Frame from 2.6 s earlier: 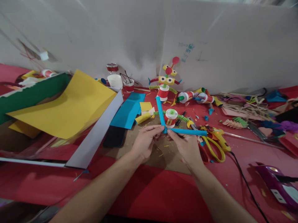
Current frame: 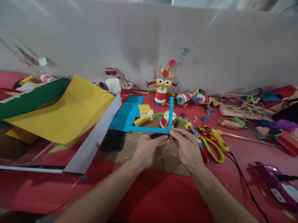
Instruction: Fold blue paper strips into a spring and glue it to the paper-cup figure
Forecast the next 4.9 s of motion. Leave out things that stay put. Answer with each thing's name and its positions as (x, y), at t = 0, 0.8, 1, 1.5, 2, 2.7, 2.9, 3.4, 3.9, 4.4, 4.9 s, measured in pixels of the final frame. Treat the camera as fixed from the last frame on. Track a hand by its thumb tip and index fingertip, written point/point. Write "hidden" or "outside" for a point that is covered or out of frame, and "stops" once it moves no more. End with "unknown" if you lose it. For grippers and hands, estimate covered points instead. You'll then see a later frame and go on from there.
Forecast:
joined blue paper strips: (169, 131) (166, 131) (167, 133) (165, 133) (165, 131) (164, 132) (164, 132) (166, 134) (162, 134) (162, 132) (165, 131)
left hand: (168, 136)/(167, 131) (166, 135)/(162, 132) (166, 135)/(162, 133) (166, 134)/(162, 132) (165, 131)/(163, 129) (165, 132)/(164, 131) (166, 133)/(166, 132) (166, 134)/(164, 135) (164, 134)/(162, 136) (162, 131)/(159, 132) (165, 131)/(162, 132)
right hand: (171, 131)/(170, 129) (167, 134)/(166, 132) (167, 135)/(165, 132) (168, 136)/(163, 131) (164, 137)/(161, 132) (167, 132)/(166, 134) (167, 133)/(166, 133) (168, 133)/(167, 132) (182, 124)/(182, 127) (161, 137)/(163, 130) (167, 134)/(166, 130)

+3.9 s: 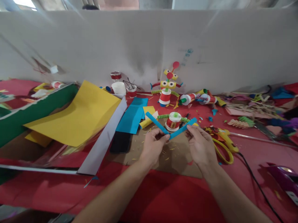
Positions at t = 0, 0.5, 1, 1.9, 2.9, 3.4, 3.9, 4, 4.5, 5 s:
joined blue paper strips: (169, 135) (169, 133) (172, 132) (176, 133) (172, 133) (171, 132) (174, 131) stops
right hand: (189, 125)/(189, 128) (169, 138)/(170, 131) (174, 135)/(173, 131) (177, 133)/(177, 131) (175, 136)/(173, 134) (173, 134)/(171, 132) (175, 132)/(176, 130) (176, 132)/(177, 130) (175, 134)/(174, 132) (175, 135)/(175, 131)

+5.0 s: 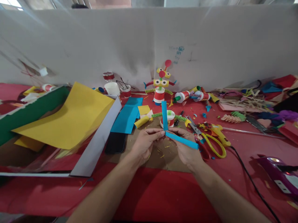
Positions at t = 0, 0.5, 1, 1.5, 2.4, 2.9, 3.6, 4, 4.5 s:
left hand: (166, 133)/(166, 132) (164, 130)/(163, 129) (166, 132)/(166, 132) (164, 133)/(159, 134) (165, 131)/(163, 131) (165, 130)/(166, 129) (165, 132)/(164, 130) (164, 132)/(164, 129) (166, 134)/(167, 126)

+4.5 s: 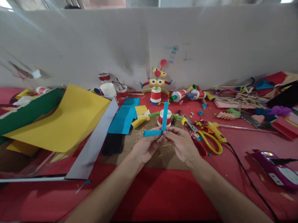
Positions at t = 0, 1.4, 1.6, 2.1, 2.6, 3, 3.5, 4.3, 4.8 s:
left hand: (163, 133)/(163, 125) (160, 129)/(159, 125) (159, 128)/(159, 127) (161, 129)/(162, 126) (160, 129)/(160, 126) (162, 131)/(162, 128) (161, 130)/(161, 127) (162, 132)/(160, 126) (159, 129)/(160, 126)

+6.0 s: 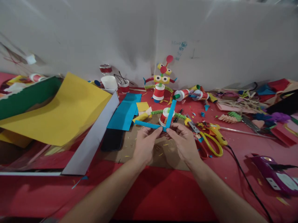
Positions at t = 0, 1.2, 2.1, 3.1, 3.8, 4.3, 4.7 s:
left hand: (164, 127)/(165, 128) (166, 130)/(166, 129) (164, 131)/(162, 130) (165, 129)/(163, 126) (165, 130)/(162, 129) (163, 130)/(158, 130) (163, 126)/(161, 130)

